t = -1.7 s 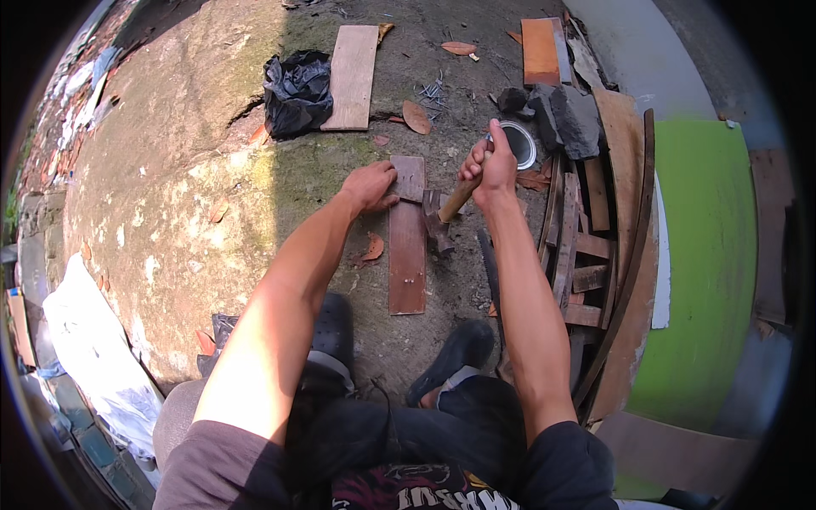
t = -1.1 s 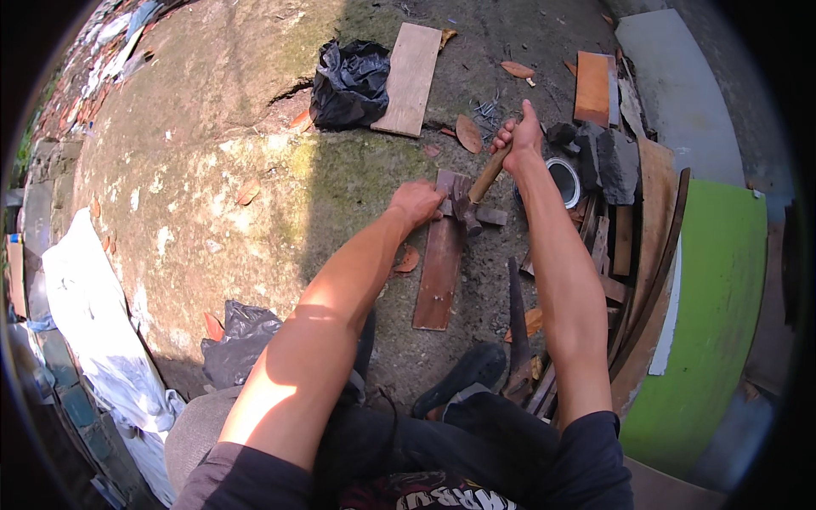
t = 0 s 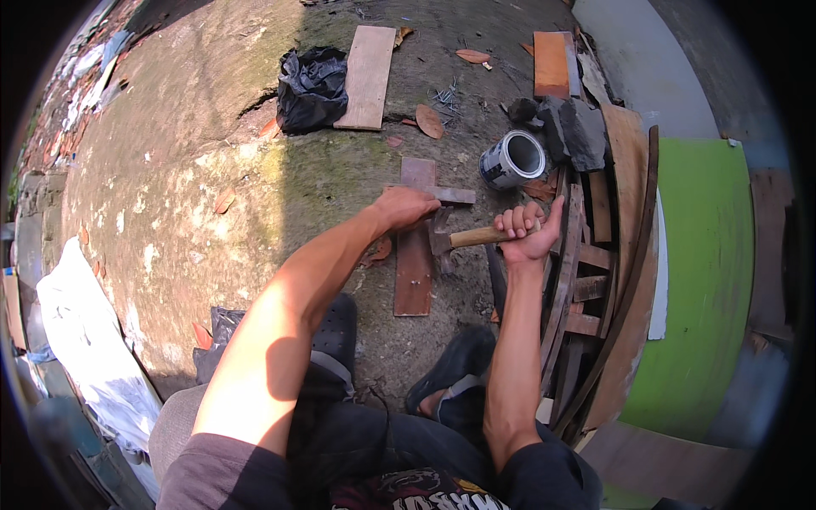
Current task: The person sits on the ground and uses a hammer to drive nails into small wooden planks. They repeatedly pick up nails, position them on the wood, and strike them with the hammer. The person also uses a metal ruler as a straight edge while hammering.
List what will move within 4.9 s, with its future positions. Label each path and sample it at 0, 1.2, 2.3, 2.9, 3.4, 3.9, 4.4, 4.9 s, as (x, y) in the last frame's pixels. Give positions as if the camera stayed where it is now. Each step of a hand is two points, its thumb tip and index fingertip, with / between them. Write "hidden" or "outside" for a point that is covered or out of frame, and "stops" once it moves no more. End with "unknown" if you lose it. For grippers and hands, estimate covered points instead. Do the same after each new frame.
claw hammer with wooden handle: (469, 237) (445, 223) (433, 181) (426, 165) (425, 194) (539, 237) (554, 318) (573, 325)
small narrow wooden strip: (436, 194) (426, 190) (424, 191) (431, 193) (407, 195) (425, 192) (444, 185) (431, 190)
left hand: (428, 214)/(430, 205) (408, 178)/(405, 176) (394, 205)/(396, 185) (399, 202)/(397, 192) (402, 200)/(394, 187) (484, 222)/(485, 217) (488, 188)/(469, 196) (430, 201)/(444, 164)
right hand: (565, 198)/(533, 229) (496, 155)/(471, 190) (472, 90)/(450, 125) (466, 72)/(442, 106) (501, 153)/(462, 183) (659, 194)/(614, 226) (663, 266)/(619, 308) (668, 285)/(623, 321)

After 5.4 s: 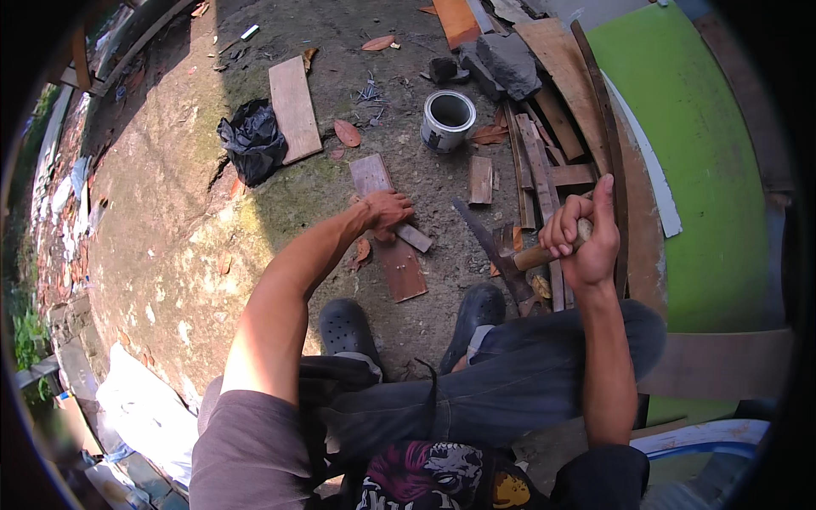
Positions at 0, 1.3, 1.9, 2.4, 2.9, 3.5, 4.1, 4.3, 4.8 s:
claw hammer with wooden handle: (529, 258) (496, 248) (499, 251) (498, 254) (503, 257) (497, 258) (499, 310) (472, 356) (418, 235)
small narrow wooden strip: (400, 227) (394, 230) (398, 216) (397, 225) (400, 206) (403, 221) stops
reddish-brown wooden plank: (389, 232) (404, 216) (418, 229) stops
left hand: (390, 237)/(405, 212) (393, 213)/(387, 222) (409, 238)/(391, 216) (412, 229)/(377, 208) (417, 215)/(395, 184) (415, 227)/(399, 198) (409, 232)/(396, 216) (407, 231)/(397, 213) (403, 235)/(388, 201)
right hand: (614, 179)/(578, 237) (576, 154)/(538, 219) (578, 161)/(540, 226) (578, 164)/(546, 227) (582, 174)/(550, 232) (568, 170)/(536, 231) (624, 256)/(556, 314) (634, 333)/(533, 382) (453, 143)/(439, 195)

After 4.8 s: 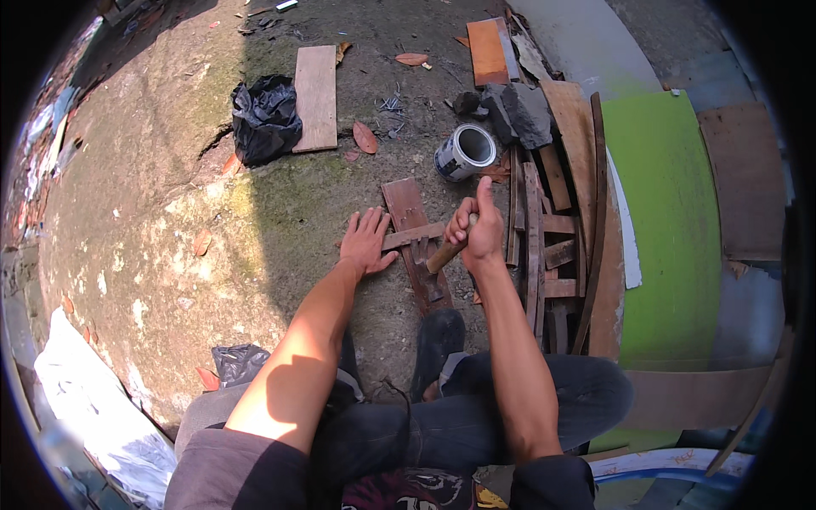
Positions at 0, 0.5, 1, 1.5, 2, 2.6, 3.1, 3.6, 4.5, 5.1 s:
claw hammer with wooden handle: (441, 256) (423, 222) (414, 209) (421, 225) (452, 249) (459, 254) (456, 237) (431, 206) (431, 215) (453, 244)
left hand: (395, 251)/(386, 215) (396, 254)/(385, 235) (392, 243)/(386, 226) (392, 244)/(389, 226) (403, 243)/(407, 227) (409, 173)/(398, 165) (396, 221)/(382, 208) (392, 243)/(387, 225) (399, 240)/(391, 224) (409, 234)/(411, 224)
right hand: (493, 180)/(468, 223) (436, 128)/(425, 168) (425, 117)/(414, 159) (468, 174)/(436, 204) (544, 216)/(504, 241) (541, 214)/(505, 241) (521, 183)/(488, 213) (455, 116)/(437, 154) (494, 160)/(455, 187) (546, 217)/(506, 237)

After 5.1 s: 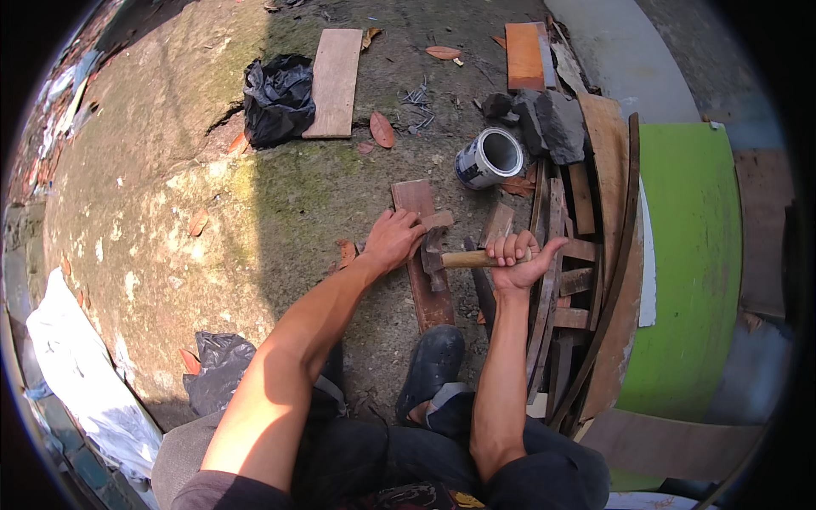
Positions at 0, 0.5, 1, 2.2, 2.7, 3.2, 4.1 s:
claw hammer with wooden handle: (464, 259) (472, 274) (459, 237) (441, 234) (463, 274) (461, 287) (460, 288)
left hand: (419, 240)/(422, 229) (426, 142)/(407, 136) (405, 243)/(398, 217) (403, 244)/(400, 224) (420, 247)/(427, 236) (431, 235)/(425, 230) (415, 245)/(419, 217)
right hand: (571, 242)/(524, 259) (564, 243)/(522, 268) (528, 170)/(493, 206) (525, 197)/(478, 225) (569, 271)/(523, 284) (555, 266)/(513, 286) (532, 258)/(496, 280)

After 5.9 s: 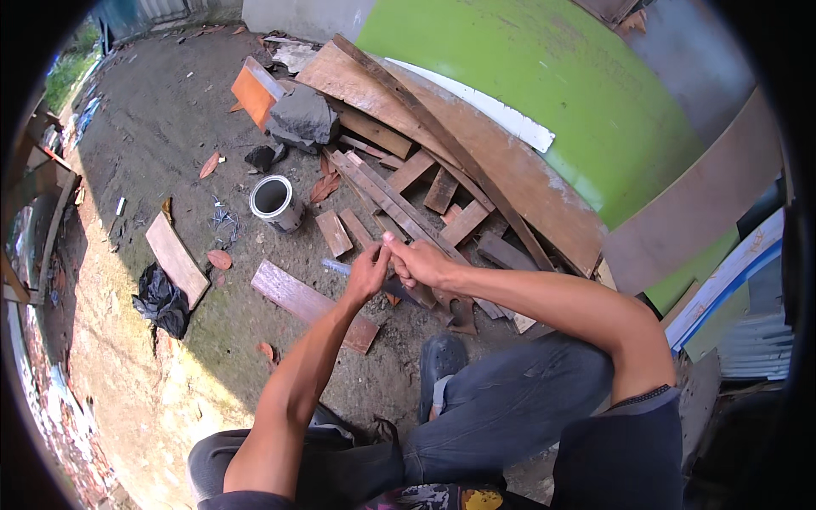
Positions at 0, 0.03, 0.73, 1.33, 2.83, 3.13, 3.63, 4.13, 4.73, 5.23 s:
claw hammer with wooden handle: (405, 279) (408, 281) (397, 273) (395, 279) (396, 294) stops
dark wooden beam with white stripe: (513, 258) (513, 258) (513, 258) (513, 258) (557, 240) (485, 200) (289, 191) (247, 325) (290, 321) (312, 289)
long thin dark wooden batten: (449, 143) (449, 143) (472, 167) (490, 194) (484, 187) (484, 187) hidden hidden hidden hidden
left hand: (385, 245)/(383, 250) (388, 249)/(389, 260) (377, 251)/(383, 276) (410, 257)/(404, 270) (503, 247)/(489, 224) (486, 217)/(455, 171) (314, 222)/(284, 214) (262, 344)/(230, 333) (264, 299)/(279, 315) (315, 281)/(316, 284)
right hand: (386, 232)/(409, 275) (387, 228)/(404, 272) (490, 208)/(496, 214) (517, 240)/(525, 233) (550, 232)/(544, 186) (491, 166)/(465, 121) (316, 115)/(289, 107) (263, 266)/(269, 265) (334, 226)/(339, 245) (370, 182)/(367, 201)

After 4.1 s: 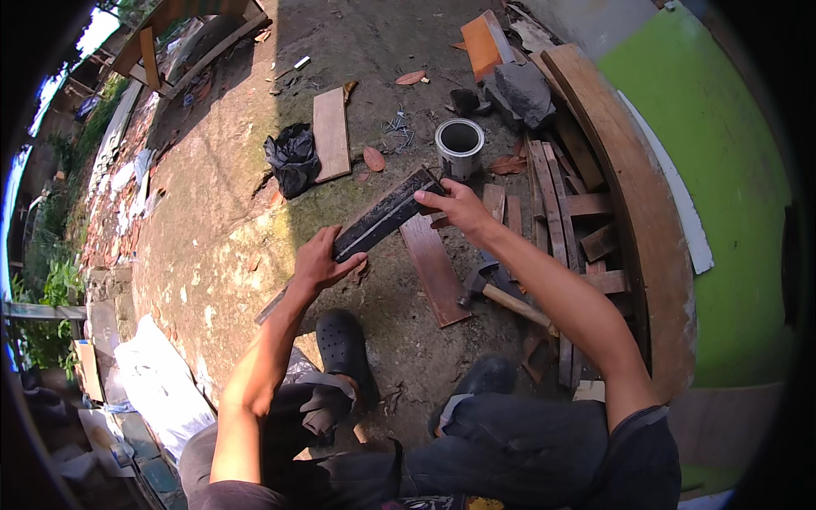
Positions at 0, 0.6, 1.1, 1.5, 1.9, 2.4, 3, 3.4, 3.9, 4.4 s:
dark wooden beam with white stripe: (363, 231) (400, 256) (442, 245) (434, 249) (424, 206) (428, 216) (420, 215) (420, 228) (419, 249) (410, 243)
left hand: (362, 257)/(340, 227) (392, 222)/(391, 244) (452, 239)/(447, 243) (441, 234)/(441, 229) (420, 180)/(428, 179) (413, 162)/(418, 165) (400, 161)/(405, 163) (397, 163)/(403, 169) (389, 166)/(399, 174) (367, 168)/(375, 175)
right hand: (418, 193)/(422, 196) (499, 206)/(490, 225) (553, 191)/(538, 206) (552, 180)/(534, 194) (471, 220)/(464, 225) (431, 260)/(436, 240) (440, 253)/(425, 240) (432, 255)/(427, 241) (432, 245)/(427, 233) (423, 258)/(428, 258)

